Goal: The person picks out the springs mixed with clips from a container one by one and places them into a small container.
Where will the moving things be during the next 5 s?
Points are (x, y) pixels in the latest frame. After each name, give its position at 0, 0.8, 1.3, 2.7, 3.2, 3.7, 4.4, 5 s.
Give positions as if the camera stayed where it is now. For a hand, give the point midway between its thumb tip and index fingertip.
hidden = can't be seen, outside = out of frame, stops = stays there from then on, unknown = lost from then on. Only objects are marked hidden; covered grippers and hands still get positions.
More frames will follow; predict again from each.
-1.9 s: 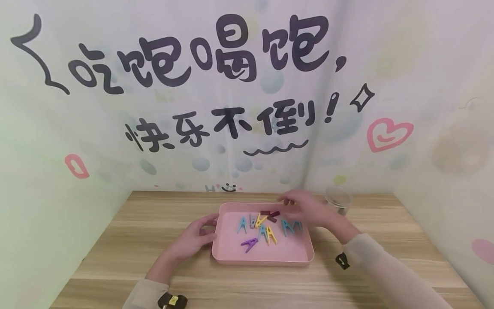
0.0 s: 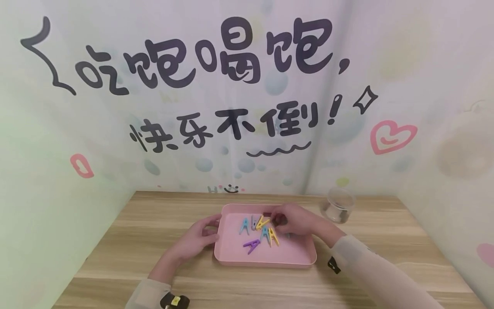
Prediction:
dark red spring: (279, 220) (283, 217) (288, 214) (318, 203) (334, 197) (343, 193) hidden hidden
right hand: (271, 226) (278, 222) (283, 218) (316, 205) (331, 199) (340, 196) (338, 187) (321, 191)

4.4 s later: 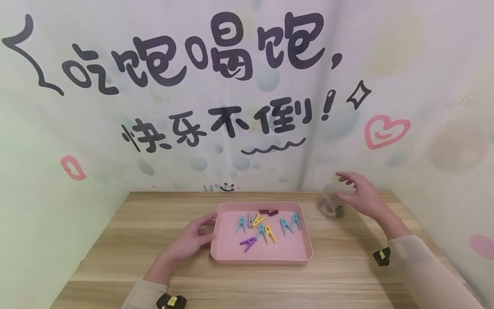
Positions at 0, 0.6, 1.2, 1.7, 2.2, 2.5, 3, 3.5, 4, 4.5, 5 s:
dark red spring: (273, 213) (273, 213) (273, 213) (273, 213) (273, 213) (274, 214) (277, 219) (278, 216) (280, 214) (284, 213) (290, 211)
right hand: (333, 184) (317, 187) (292, 198) (278, 210) (269, 217) (269, 218) (269, 221) (268, 220) (276, 222) (281, 219) (287, 215)

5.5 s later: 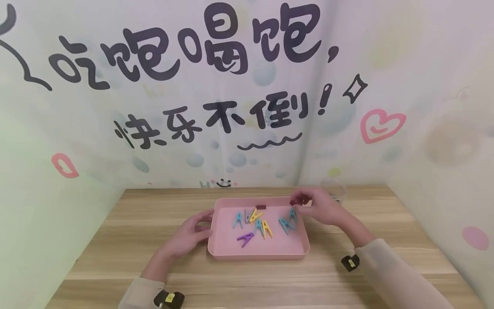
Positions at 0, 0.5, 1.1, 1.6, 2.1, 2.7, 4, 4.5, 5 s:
dark red spring: (294, 202) (308, 194) (325, 186) (334, 183) hidden hidden hidden hidden hidden
right hand: (291, 205) (305, 197) (322, 190) (330, 185) (328, 178) (305, 184) (263, 204) (256, 209) (257, 210)

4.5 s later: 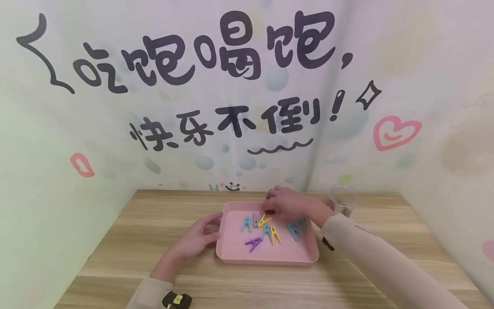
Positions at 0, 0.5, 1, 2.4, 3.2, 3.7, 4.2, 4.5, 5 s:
dark red spring: (269, 212) (271, 212) (273, 211) (284, 214) (301, 211) (318, 204) (338, 195) (347, 191) (347, 190)
right hand: (265, 213) (266, 214) (271, 214) (283, 215) (299, 213) (317, 207) (337, 198) (345, 195) (345, 193)

